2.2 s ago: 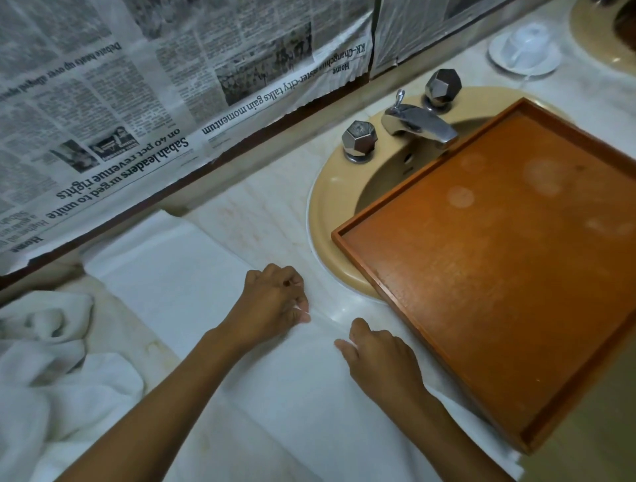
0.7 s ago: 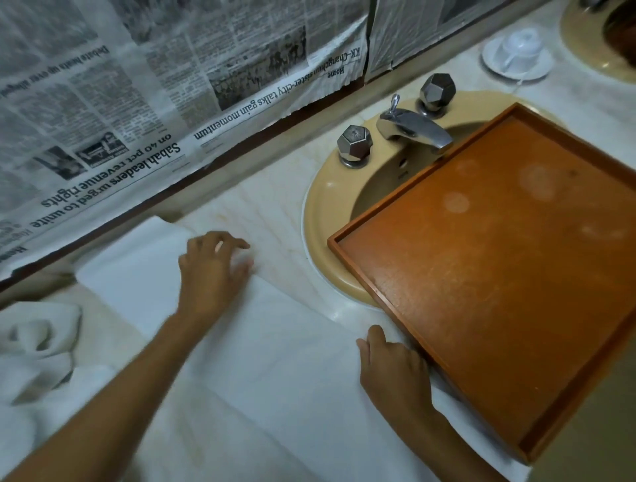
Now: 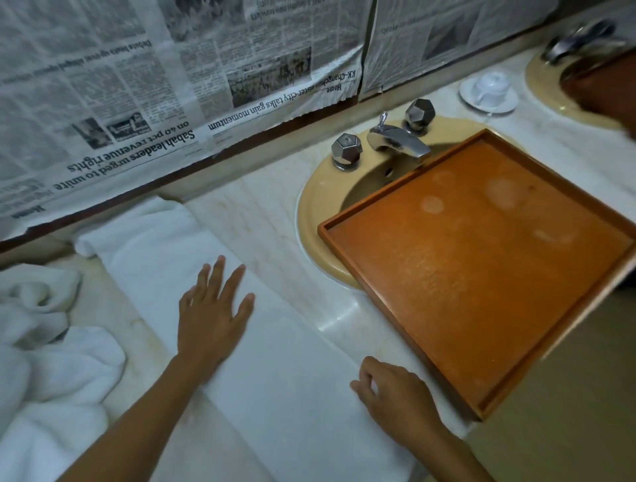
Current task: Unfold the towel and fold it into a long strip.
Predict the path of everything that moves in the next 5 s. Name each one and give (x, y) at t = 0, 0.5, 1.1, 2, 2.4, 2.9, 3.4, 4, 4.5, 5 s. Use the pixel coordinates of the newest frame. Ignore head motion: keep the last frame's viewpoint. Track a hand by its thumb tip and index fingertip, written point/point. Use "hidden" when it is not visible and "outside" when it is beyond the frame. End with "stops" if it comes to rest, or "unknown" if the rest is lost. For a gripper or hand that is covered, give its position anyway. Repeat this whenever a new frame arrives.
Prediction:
white towel: (248, 353) (243, 373) (252, 391) (269, 383) (258, 375) (260, 364) (255, 346) (229, 332) (223, 357) (220, 349)
left hand: (248, 296)/(238, 270) (295, 405)/(288, 365) (319, 429)/(336, 413) (330, 362)/(335, 356) (324, 350)/(329, 348) (308, 335)/(313, 321) (298, 315)/(296, 298) (223, 246)/(226, 241) (231, 315)/(223, 291) (206, 274)/(187, 252)
right hand: (349, 374)/(367, 383) (366, 427)/(387, 440) (381, 444)/(391, 437) (403, 429)/(406, 423) (420, 428)/(434, 439) (343, 404)/(353, 366) (342, 402)/(350, 362) (296, 377)/(300, 331) (256, 349)/(259, 308) (267, 361)/(269, 317)

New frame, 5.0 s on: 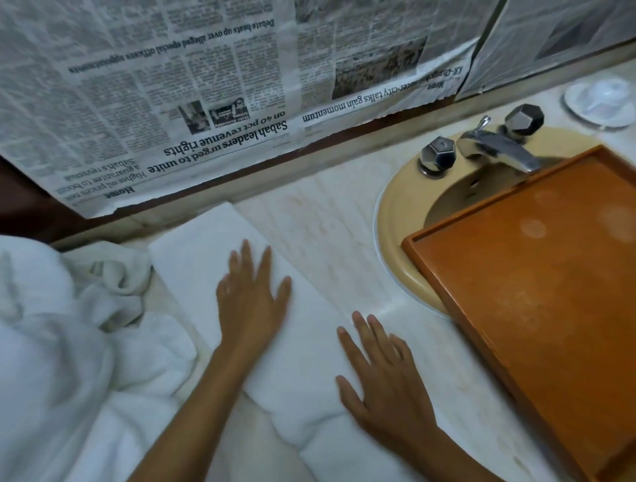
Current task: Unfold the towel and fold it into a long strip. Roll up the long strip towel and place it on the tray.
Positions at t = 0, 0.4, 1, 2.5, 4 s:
white towel: (293, 358) (305, 356) (339, 368) (328, 374) (344, 419)
left hand: (283, 275)/(263, 248) (316, 307)/(304, 273) (356, 320)/(341, 283) outside/(358, 454) outside
right hand: (341, 378)/(344, 330) (346, 363)/(355, 319) (377, 394)/(389, 342) (399, 475)/(396, 415) outside

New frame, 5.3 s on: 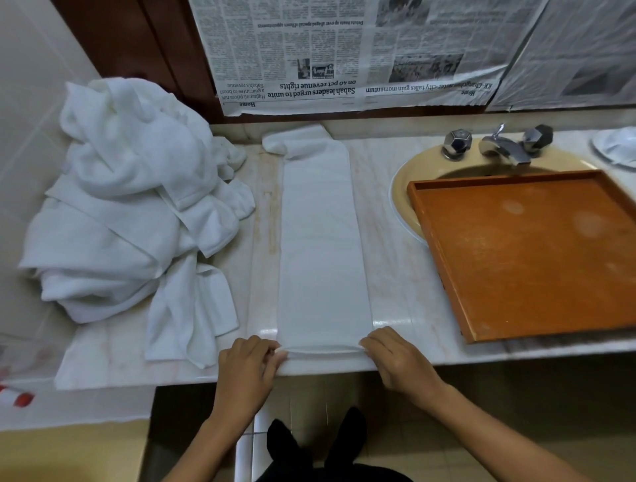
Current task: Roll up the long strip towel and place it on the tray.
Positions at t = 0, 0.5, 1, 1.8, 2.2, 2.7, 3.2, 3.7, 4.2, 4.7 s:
left hand: (283, 351)/(279, 357) (281, 331)/(272, 349) (281, 343)/(279, 341) (288, 357)/(292, 348) (285, 357)/(299, 344) (289, 342)/(292, 335) (284, 317)/(277, 310) (289, 345)/(291, 333) (288, 315)/(284, 312) (286, 310)/(280, 314)
right hand: (368, 352)/(359, 344) (369, 344)/(363, 343) (375, 350)/(366, 331) (361, 354)/(353, 351) (358, 360)/(340, 345) (354, 334)/(345, 325) (359, 320)/(357, 320) (361, 348)/(357, 327) (360, 314)/(363, 310) (365, 313)/(357, 315)

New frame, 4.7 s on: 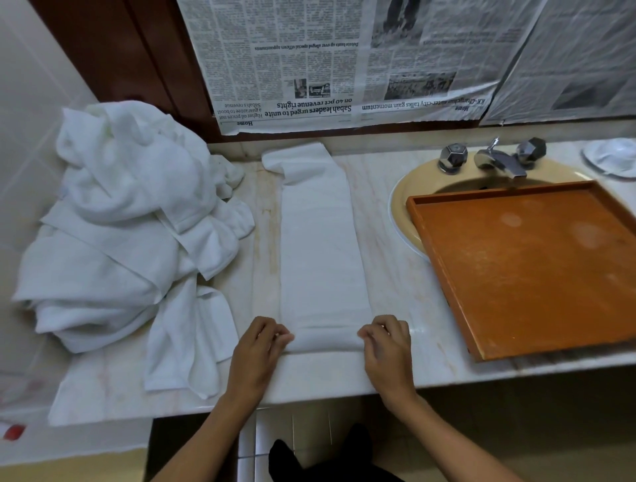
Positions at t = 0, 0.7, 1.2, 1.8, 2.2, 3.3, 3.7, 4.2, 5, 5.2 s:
white towel: (321, 258) (321, 258) (321, 263) (322, 264) (322, 262) (321, 277) (320, 270) (326, 289) (325, 285) (326, 298)
left hand: (290, 332)/(283, 336) (297, 341)/(284, 333) (287, 328)/(273, 341) (289, 346)/(298, 336) (302, 348)/(299, 328) (301, 368)/(304, 357) (304, 353)/(305, 335) (300, 347)/(303, 346) (298, 355)/(303, 333) (306, 354)/(311, 340)
right hand: (370, 333)/(362, 335) (366, 337)/(360, 329) (362, 339)/(370, 333) (359, 358)/(353, 344) (357, 347)/(349, 331) (348, 374)/(348, 359) (351, 357)/(343, 339) (348, 343)/(340, 333) (349, 366)/(344, 339) (351, 368)/(345, 346)

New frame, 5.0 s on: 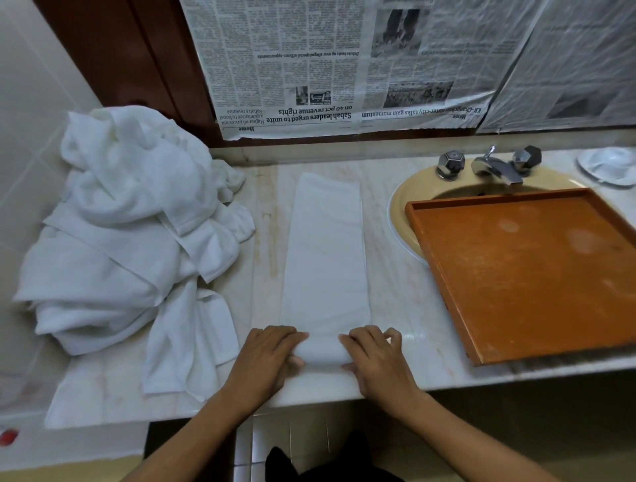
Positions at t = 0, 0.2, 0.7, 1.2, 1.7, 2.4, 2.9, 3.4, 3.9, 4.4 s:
white towel: (325, 288) (327, 301) (327, 303) (328, 305) (330, 309) (328, 307) (332, 319) (325, 327) (325, 316) (323, 316)
left hand: (298, 358)/(303, 337) (306, 356)/(311, 343) (306, 347)/(302, 342) (302, 383)/(300, 351) (302, 371)/(300, 343) (298, 318)/(285, 332) (293, 325)/(272, 339) (286, 334)/(275, 359) (306, 358)/(304, 331) (298, 325)/(301, 323)
right hand: (349, 370)/(343, 342) (351, 372)/(345, 349) (352, 364)/(351, 348) (357, 386)/(357, 351) (360, 367)/(357, 342) (364, 326)/(369, 322) (343, 378)/(351, 348) (350, 386)/(348, 348) (342, 353)/(340, 329) (347, 332)/(350, 329)

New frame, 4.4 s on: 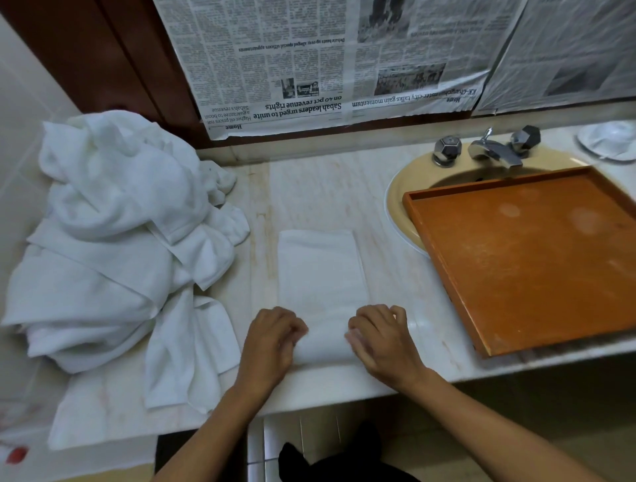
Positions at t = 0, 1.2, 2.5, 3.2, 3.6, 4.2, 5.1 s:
white towel: (324, 318) (327, 348) (321, 338) (323, 337) (316, 317) (319, 339) (547, 253)
left hand: (299, 329)/(302, 327) (304, 367)/(305, 344) (293, 332)/(298, 323) (305, 365)/(293, 324) (305, 342)/(296, 301) (334, 332)/(313, 326) (562, 239)/(521, 239)
right hand: (350, 332)/(353, 329) (354, 364)/(356, 344) (347, 337)/(351, 323) (347, 362)/(351, 312) (330, 335)/(338, 305) (322, 355)/(344, 354) (597, 265)/(581, 285)

